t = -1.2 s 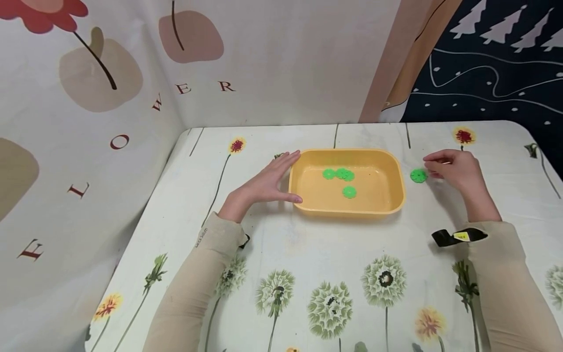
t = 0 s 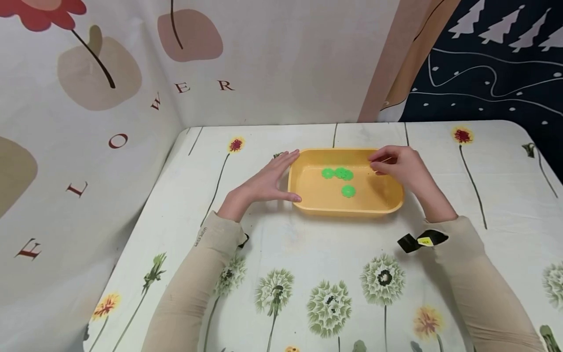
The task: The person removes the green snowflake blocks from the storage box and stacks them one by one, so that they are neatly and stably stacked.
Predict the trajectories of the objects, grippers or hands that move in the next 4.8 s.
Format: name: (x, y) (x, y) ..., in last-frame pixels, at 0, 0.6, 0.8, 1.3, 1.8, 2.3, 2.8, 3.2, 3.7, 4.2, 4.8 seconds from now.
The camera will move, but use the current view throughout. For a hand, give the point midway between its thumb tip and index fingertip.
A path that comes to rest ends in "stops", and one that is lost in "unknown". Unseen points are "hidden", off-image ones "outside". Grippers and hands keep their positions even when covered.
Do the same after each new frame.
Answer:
green snowflake block: (348, 192) (348, 192) (347, 192) (347, 190) (346, 184) (369, 161) (414, 156) (419, 167) (418, 172) stops
right hand: (363, 162) (343, 183) (342, 187) (343, 188) (343, 179) (370, 157) (414, 153) (418, 162) (417, 168) (419, 170) (418, 162)

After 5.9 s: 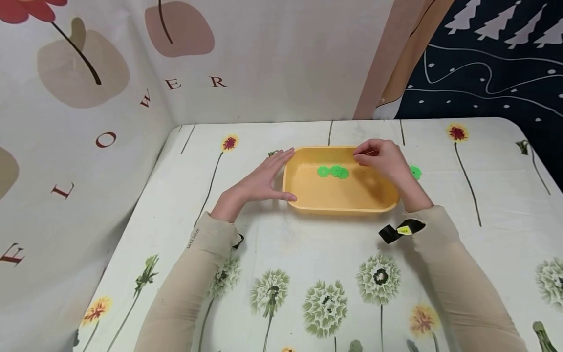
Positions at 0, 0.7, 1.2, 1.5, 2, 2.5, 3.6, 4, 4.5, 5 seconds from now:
green snowflake block: (342, 173) (342, 176) (341, 178) (343, 167) (401, 149) (415, 168) (412, 172) stops
right hand: (349, 156) (337, 176) (337, 176) (342, 162) (401, 146) (414, 162) (408, 153) (385, 142) (342, 156) (326, 177)

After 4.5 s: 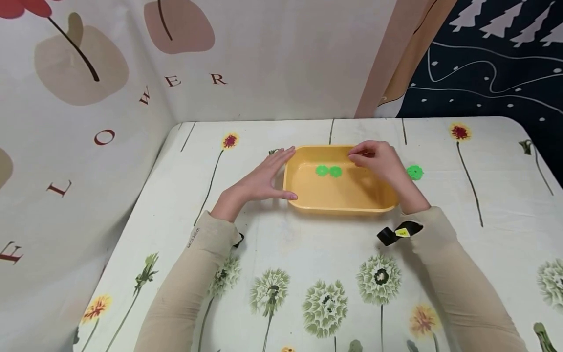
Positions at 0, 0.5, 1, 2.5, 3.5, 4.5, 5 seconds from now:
green snowflake block: (335, 171) (336, 177) (342, 181) (415, 171) stops
green snowflake block: (322, 170) (322, 170) (322, 170) (322, 170) (322, 170) (325, 182) (332, 194)
right hand: (343, 155) (327, 176) (332, 183) (415, 164) (388, 143) (315, 182) (322, 192)

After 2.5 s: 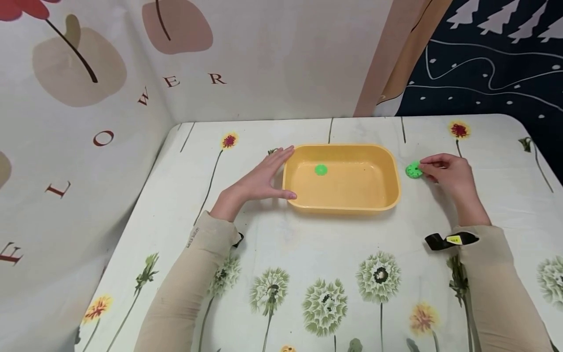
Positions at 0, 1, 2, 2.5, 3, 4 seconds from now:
green snowflake block: (321, 170) (321, 170) (324, 181) (331, 193) (390, 145) (413, 169)
right hand: (414, 163) (387, 141) (314, 181) (321, 191) (389, 141) (411, 162)

